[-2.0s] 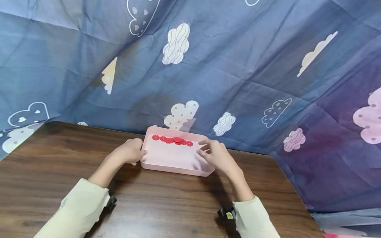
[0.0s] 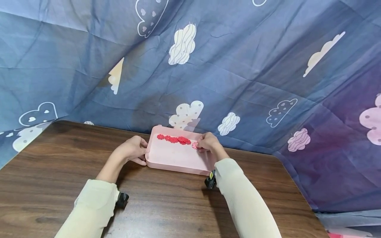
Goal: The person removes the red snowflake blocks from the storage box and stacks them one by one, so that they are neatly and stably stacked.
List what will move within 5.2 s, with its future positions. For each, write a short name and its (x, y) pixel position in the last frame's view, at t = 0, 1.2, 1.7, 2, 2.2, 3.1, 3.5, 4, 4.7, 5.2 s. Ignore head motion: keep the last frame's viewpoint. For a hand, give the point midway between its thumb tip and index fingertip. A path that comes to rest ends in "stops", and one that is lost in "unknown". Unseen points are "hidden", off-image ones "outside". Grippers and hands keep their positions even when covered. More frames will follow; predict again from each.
red snowflake block: (195, 145) (215, 142) (228, 155) (231, 160) stops
right hand: (204, 145) (223, 142) (237, 155) (239, 160) (238, 160) (225, 144) (212, 138) (198, 141) (193, 142) (195, 144)

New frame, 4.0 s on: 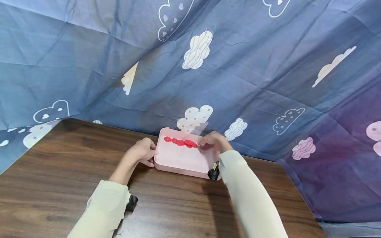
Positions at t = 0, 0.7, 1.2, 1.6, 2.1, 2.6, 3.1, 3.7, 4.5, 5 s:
red snowflake block: (189, 143) (188, 142) (192, 143) (195, 147) (208, 144) (224, 147) (234, 157) (236, 163) stops
right hand: (205, 144) (200, 145) (202, 147) (205, 146) (216, 144) (233, 148) (243, 157) (246, 165) stops

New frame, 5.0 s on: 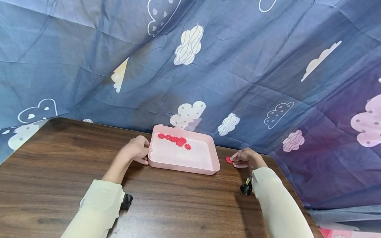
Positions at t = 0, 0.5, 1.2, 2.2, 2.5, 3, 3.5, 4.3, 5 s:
red snowflake block: (188, 147) (188, 147) (188, 147) (186, 147) (187, 147) (188, 148) (188, 148) (192, 147) (213, 145)
right hand: (237, 160) (238, 158) (228, 146) (194, 143) (193, 146) (195, 147) (198, 146) (201, 145) (220, 143)

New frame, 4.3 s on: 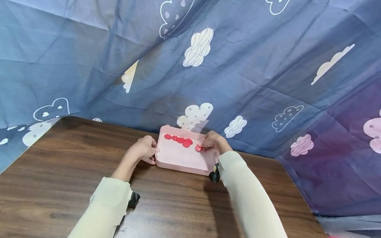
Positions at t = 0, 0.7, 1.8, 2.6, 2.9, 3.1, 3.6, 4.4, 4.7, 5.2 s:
red snowflake block: (198, 148) (220, 147) (237, 161) stops
right hand: (207, 146) (227, 145) (245, 160) (243, 161) (242, 160) (242, 160) (245, 154) (225, 139) (214, 138) (201, 139)

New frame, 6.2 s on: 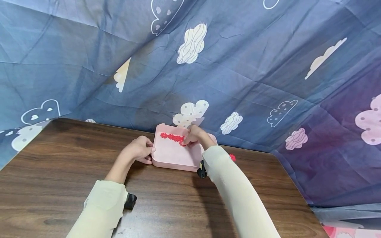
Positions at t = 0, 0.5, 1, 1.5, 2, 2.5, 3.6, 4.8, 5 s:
red snowflake block: (183, 143) (184, 144) (188, 145) (198, 142) (214, 143) (229, 149) (232, 156) stops
right hand: (190, 143) (192, 145) (197, 144) (206, 142) (222, 143) (237, 150) (242, 157) (231, 144) (224, 142)

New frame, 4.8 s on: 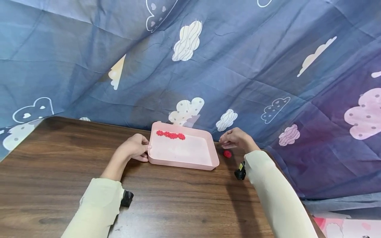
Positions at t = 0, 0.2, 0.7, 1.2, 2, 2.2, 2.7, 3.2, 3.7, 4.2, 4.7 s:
red snowflake block: (182, 137) (182, 137) (182, 137) (181, 136) (183, 137) (184, 137) (193, 137) (206, 134) (223, 141) (229, 150) (228, 152)
right hand: (226, 141) (219, 139) (200, 136) (188, 137) (190, 138) (191, 136) (199, 136) (212, 133) (229, 140) (236, 150) (235, 151)

